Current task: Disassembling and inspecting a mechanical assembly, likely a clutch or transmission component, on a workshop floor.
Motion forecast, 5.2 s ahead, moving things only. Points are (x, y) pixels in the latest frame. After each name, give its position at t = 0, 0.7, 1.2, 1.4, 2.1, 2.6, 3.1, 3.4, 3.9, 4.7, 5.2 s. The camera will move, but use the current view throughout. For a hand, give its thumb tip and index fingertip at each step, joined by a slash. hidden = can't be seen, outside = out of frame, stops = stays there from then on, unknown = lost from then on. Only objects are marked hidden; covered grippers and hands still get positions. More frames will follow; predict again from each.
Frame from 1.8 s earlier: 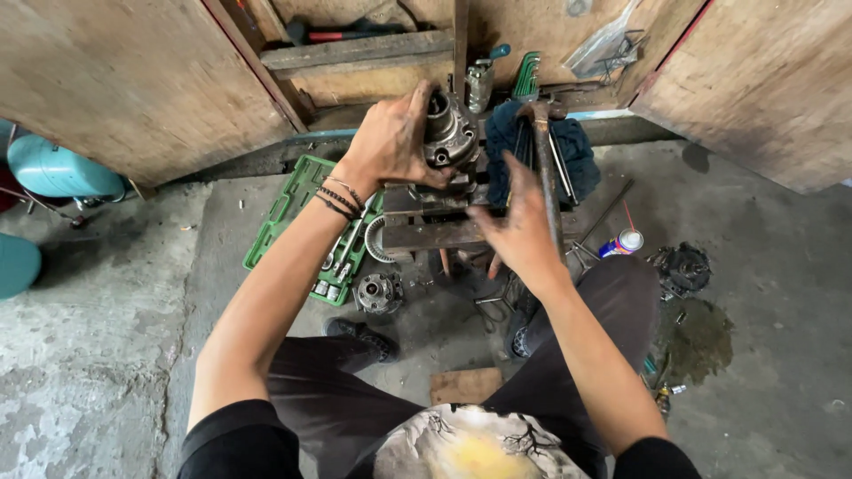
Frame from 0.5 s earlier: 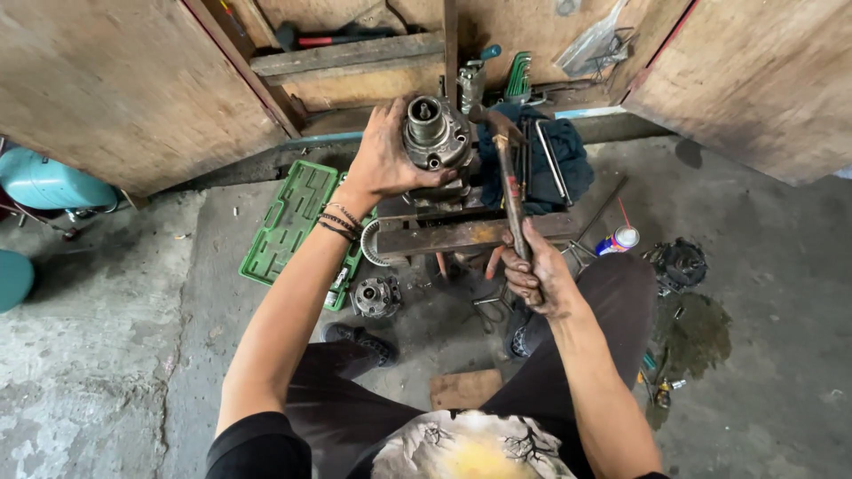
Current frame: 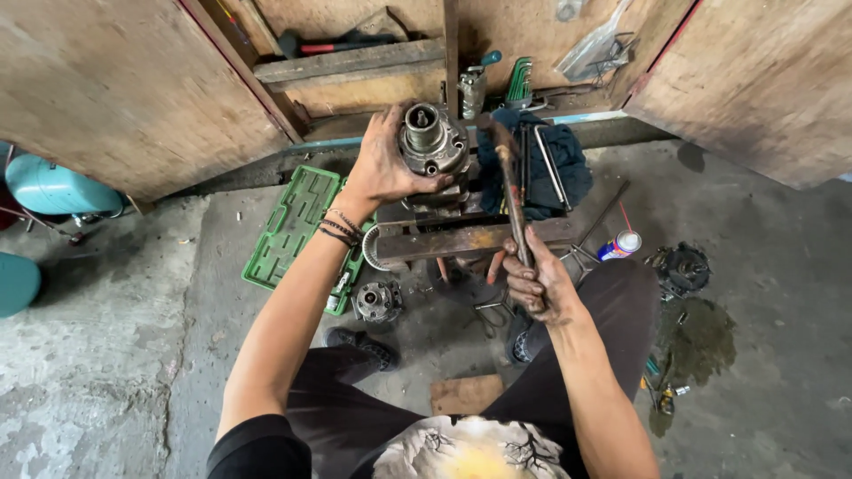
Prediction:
claw hammer: (513, 197) (505, 198) (509, 197) (514, 202) (526, 177) (517, 180) (540, 190) (533, 205) (525, 207) (540, 190) (520, 206)
left hand: (445, 184)/(420, 105) (451, 154)/(435, 107) (443, 138)/(428, 122) (441, 138)/(427, 122) (421, 189)/(380, 111) (438, 181)/(389, 126) (429, 182)/(381, 137) (428, 181)/(380, 138) (428, 182)/(384, 135) (389, 158)/(389, 126) (397, 144)/(413, 114)
right hand: (533, 228)/(512, 247) (528, 233)/(510, 254) (533, 241)/(513, 263) (539, 244)/(518, 269) (537, 224)/(557, 220) (540, 227)/(556, 228) (592, 235)/(570, 263) (587, 247)/(574, 278) (574, 253)/(565, 289) (569, 232)/(557, 257) (540, 240)/(543, 270)

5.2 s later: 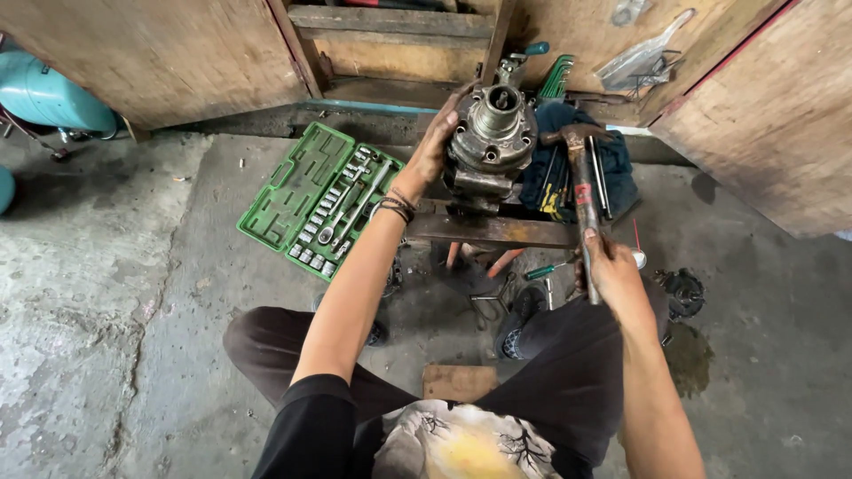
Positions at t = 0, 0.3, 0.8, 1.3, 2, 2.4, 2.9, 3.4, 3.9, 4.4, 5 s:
claw hammer: (583, 197) (578, 194) (545, 213) stops
metal compressor assembly: (491, 141) (488, 139) (497, 141) (492, 142) (488, 144) (489, 145) (498, 131) (497, 143) (493, 152) (490, 138) (501, 114)
left hand: (458, 115)/(475, 86) (455, 118)/(468, 91) (477, 145)/(453, 99) (495, 207)/(452, 109) (496, 204)/(449, 113) (498, 200)/(450, 113) (501, 192)/(452, 102) (503, 198)/(448, 117) (499, 204)/(449, 145) (475, 152)/(447, 123) (465, 124)/(474, 111)
right hand: (582, 235)/(576, 265) (567, 238)/(579, 262) (532, 190)/(589, 129) (490, 182)/(487, 99) (474, 120)/(484, 99) (473, 110)/(486, 95) (498, 88)/(511, 76) (494, 130)/(506, 72) (507, 175)/(517, 110) (491, 164)/(498, 124) (498, 119)/(511, 79)

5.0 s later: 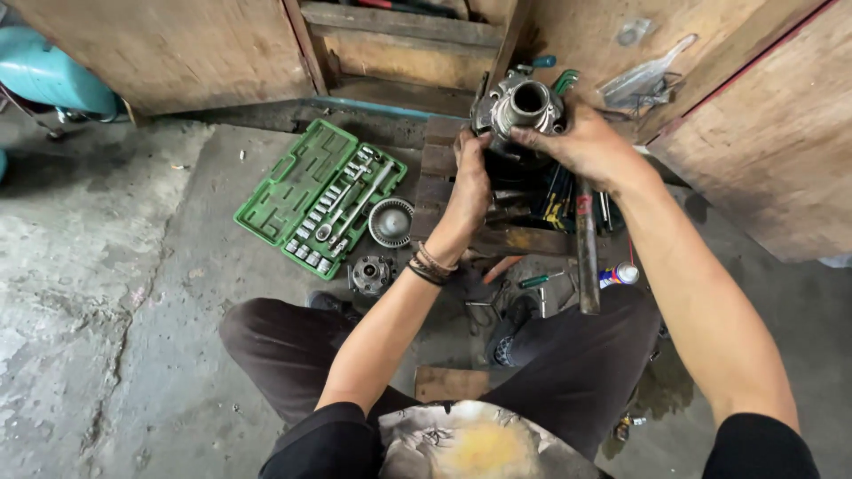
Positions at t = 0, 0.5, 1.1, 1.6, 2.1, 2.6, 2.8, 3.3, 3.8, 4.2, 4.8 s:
metal compressor assembly: (519, 133) (511, 140) (511, 139) (507, 143) (507, 144) (510, 149) (508, 147) (505, 149) (507, 148) (501, 145) (499, 141)
left hand: (483, 140)/(491, 127) (462, 123)/(488, 105) (484, 168)/(479, 119) (485, 158)/(474, 118) (484, 163)/(476, 139) (484, 167)/(474, 140) (481, 167)/(473, 139) (501, 185)/(474, 137) (516, 197)/(470, 124) (501, 205)/(467, 116) (503, 204)/(471, 113)
right hand: (518, 137)/(531, 101) (508, 124)/(523, 106) (505, 129)/(542, 107) (499, 125)/(520, 117) (502, 129)/(520, 117) (504, 135)/(521, 120) (504, 135)/(521, 121) (506, 132)/(523, 115) (505, 136)/(523, 106) (498, 127)/(520, 112) (497, 128)/(522, 114)

